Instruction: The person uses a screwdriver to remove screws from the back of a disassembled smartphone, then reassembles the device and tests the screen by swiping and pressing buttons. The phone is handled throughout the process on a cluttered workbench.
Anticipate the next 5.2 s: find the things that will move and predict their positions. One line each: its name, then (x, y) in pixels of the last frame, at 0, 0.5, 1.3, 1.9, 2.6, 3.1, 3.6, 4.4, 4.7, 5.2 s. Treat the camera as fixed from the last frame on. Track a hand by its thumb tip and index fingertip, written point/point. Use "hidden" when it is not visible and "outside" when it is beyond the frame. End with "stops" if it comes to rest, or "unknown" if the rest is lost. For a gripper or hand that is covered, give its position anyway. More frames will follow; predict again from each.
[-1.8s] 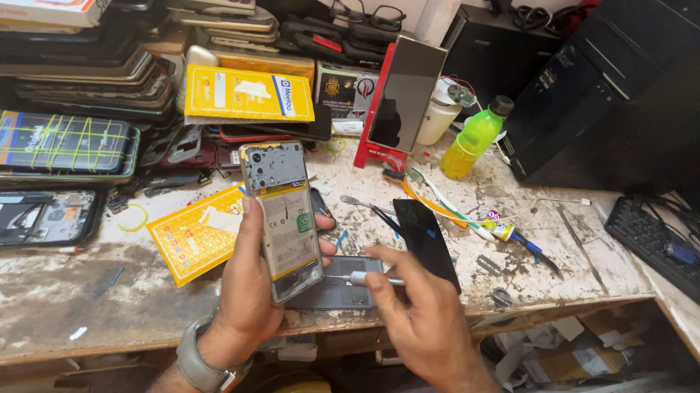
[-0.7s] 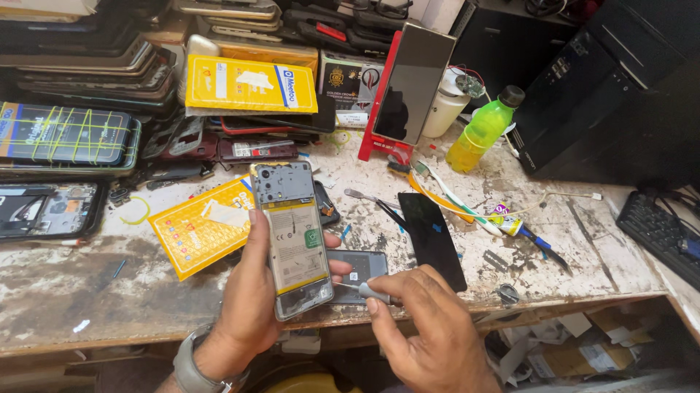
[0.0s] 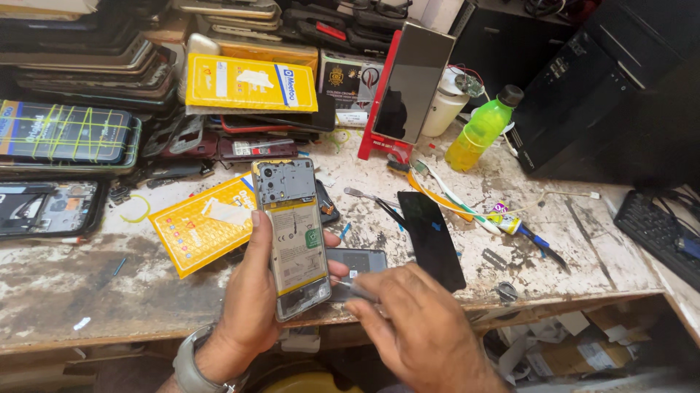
small silver screwdriver: (367, 293) (370, 288) (364, 285) (369, 276) (378, 287) (369, 292) (363, 290) (364, 286) (379, 281) (375, 297)
left hand: (253, 216)/(318, 219) (250, 215)/(316, 215) (249, 210)/(316, 214) (247, 210)/(314, 211) (267, 212)/(326, 219) (260, 213)/(323, 214) (255, 207)/(319, 210) (256, 212)/(318, 217) (263, 217)/(316, 222) (268, 212)/(327, 219)
right hand: (359, 307)/(365, 283) (361, 297)/(370, 275) (361, 299)/(364, 260) (356, 287)/(370, 254) (374, 298)/(382, 278) (358, 296)/(369, 282) (361, 304)/(365, 278) (357, 299)/(363, 277) (373, 289)/(376, 272) (375, 305)/(379, 290)

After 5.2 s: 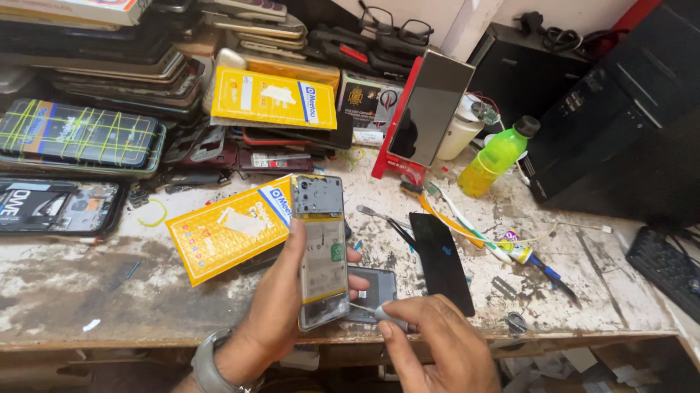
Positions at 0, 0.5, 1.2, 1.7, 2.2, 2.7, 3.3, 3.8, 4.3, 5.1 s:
opened smartphone without back cover: (323, 252) (316, 247) (313, 246) (307, 247) (325, 252) (324, 252) (308, 242) (312, 239) stops
small silver screwdriver: (389, 317) (378, 321) (379, 316) (391, 300) (380, 317) (370, 321) (364, 329) (350, 321) (357, 317) (364, 312)
left hand: (290, 225)/(344, 235) (279, 221)/(340, 229) (278, 221)/(337, 229) (275, 224)/(330, 232) (291, 224)/(349, 236) (284, 226)/(347, 233) (262, 217)/(334, 216) (272, 217)/(338, 219) (266, 215)/(331, 214) (269, 212)/(334, 214)
right hand: (389, 325)/(394, 310) (372, 330)/(380, 313) (371, 326)/(383, 292) (395, 320)/(394, 303) (384, 328)/(386, 311) (364, 326)/(374, 306) (365, 336)/(369, 317) (354, 341)/(354, 315) (358, 332)/(362, 301) (355, 332)/(372, 293)

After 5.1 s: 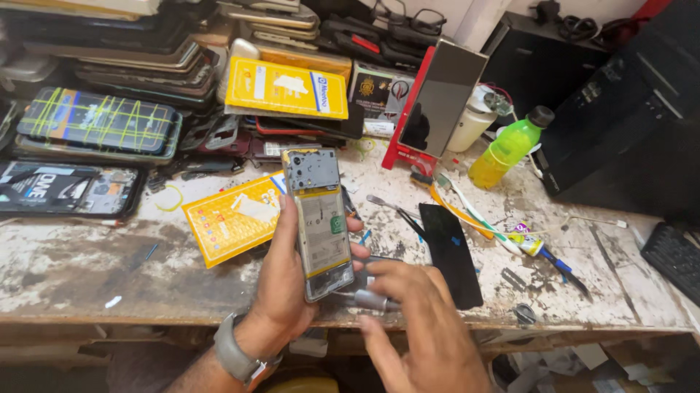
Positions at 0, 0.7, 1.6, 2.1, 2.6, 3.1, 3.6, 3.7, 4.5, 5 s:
opened smartphone without back cover: (319, 225) (334, 243) (323, 235) (325, 234) (324, 232) (326, 229) (321, 226) (317, 226) (332, 244) (332, 244)
small silver screwdriver: (371, 299) (384, 288) (359, 329) (357, 322) (354, 318) (362, 311) (357, 310) (377, 306) (364, 317) (355, 320)
left hand: (279, 199)/(342, 203) (300, 218)/(353, 226) (276, 207)/(348, 211) (284, 210)/(348, 211) (285, 206)/(344, 210) (287, 202)/(348, 208) (280, 200)/(343, 205) (276, 200)/(339, 205) (296, 211)/(356, 225) (295, 215)/(355, 227)
right hand: (362, 318)/(379, 280) (387, 301)/(391, 281) (360, 334)/(366, 322) (353, 322)/(362, 307) (351, 334)/(359, 298) (355, 324)/(363, 279) (363, 327)/(368, 309) (380, 318)/(386, 300) (363, 324)/(371, 306) (344, 326)/(358, 303)

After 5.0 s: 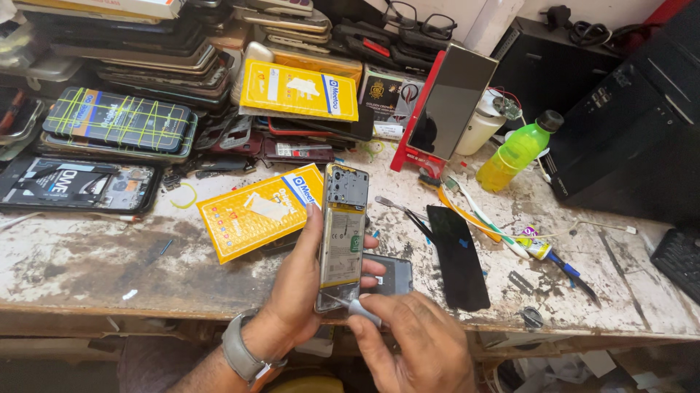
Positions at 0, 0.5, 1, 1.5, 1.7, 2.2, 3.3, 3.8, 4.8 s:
opened smartphone without back cover: (342, 240) (340, 235) (340, 231) (325, 236) (339, 253) (315, 248) (334, 281) (290, 278) (184, 253)
small silver screwdriver: (364, 313) (365, 303) (369, 299) (409, 284) (385, 285) (419, 245) (418, 244) (419, 241) (409, 241)
left hand: (307, 211)/(365, 224) (304, 205)/(366, 224) (304, 203)/(362, 217) (289, 209)/(345, 218) (305, 225)/(358, 237) (276, 202)/(343, 209) (328, 247)/(354, 243) (266, 241)/(323, 230) (157, 231)/(226, 206)
right hand: (353, 319)/(367, 297) (359, 318)/(368, 278) (360, 318)/(374, 288) (412, 300)/(413, 284) (393, 303)/(392, 289) (407, 248)/(425, 244) (342, 324)/(351, 290) (423, 228)/(422, 220) (418, 310)/(419, 306)

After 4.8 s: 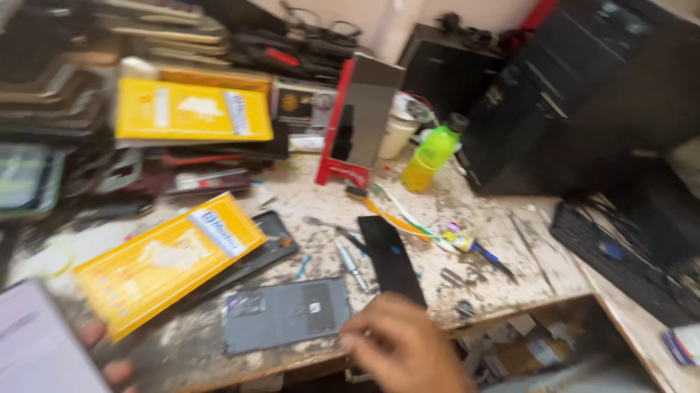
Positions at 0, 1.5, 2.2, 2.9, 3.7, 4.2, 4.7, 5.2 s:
opened smartphone without back cover: (38, 349) hidden (197, 344) (193, 361) (259, 318) (257, 282) (190, 282) (194, 288)
flat metal pry tool: (500, 266) (489, 266) (529, 249) (298, 346) (354, 241) (280, 217) (273, 325) (251, 347)
left hand: outside/(97, 272) (69, 258)/(123, 237) (183, 318)/(209, 287) (177, 332)/(209, 315) (184, 326)/(219, 292) (277, 327)/(235, 248) (199, 290)/(201, 252) (192, 295)/(200, 263)
right hand: (350, 341)/(352, 335) (477, 272)/(481, 260) (522, 274)/(522, 254) (304, 358)/(297, 351) (326, 258)/(328, 260) (299, 209)/(289, 198) (296, 313)/(273, 303) (264, 344)/(262, 335)

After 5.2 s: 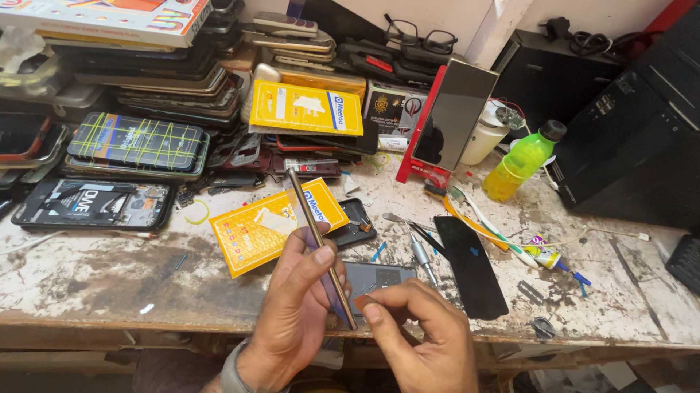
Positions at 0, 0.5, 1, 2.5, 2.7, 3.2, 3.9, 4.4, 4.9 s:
opened smartphone without back cover: (322, 249) (317, 244) (308, 243) (322, 237) (310, 235) (304, 241) (297, 241) (326, 250) (326, 238)
flat metal pry tool: (366, 303) (360, 303) (360, 302) (381, 287) (369, 280) (363, 310) (362, 308) (363, 304) (389, 299)
left hand: (323, 252)/(325, 231) (319, 245)/(322, 232) (320, 249)/(313, 222) (353, 250)/(321, 220) (334, 244)/(314, 213) (331, 261)/(308, 214) (337, 265)/(300, 210) (347, 269)/(333, 220) (358, 255)/(319, 218)
right hand: (371, 308)/(369, 301) (364, 308)/(363, 301) (365, 304)/(364, 297) (363, 300)/(368, 288) (382, 295)/(368, 274) (368, 316)/(371, 308) (365, 317)/(371, 308) (365, 315)/(372, 312) (357, 308)/(368, 292)

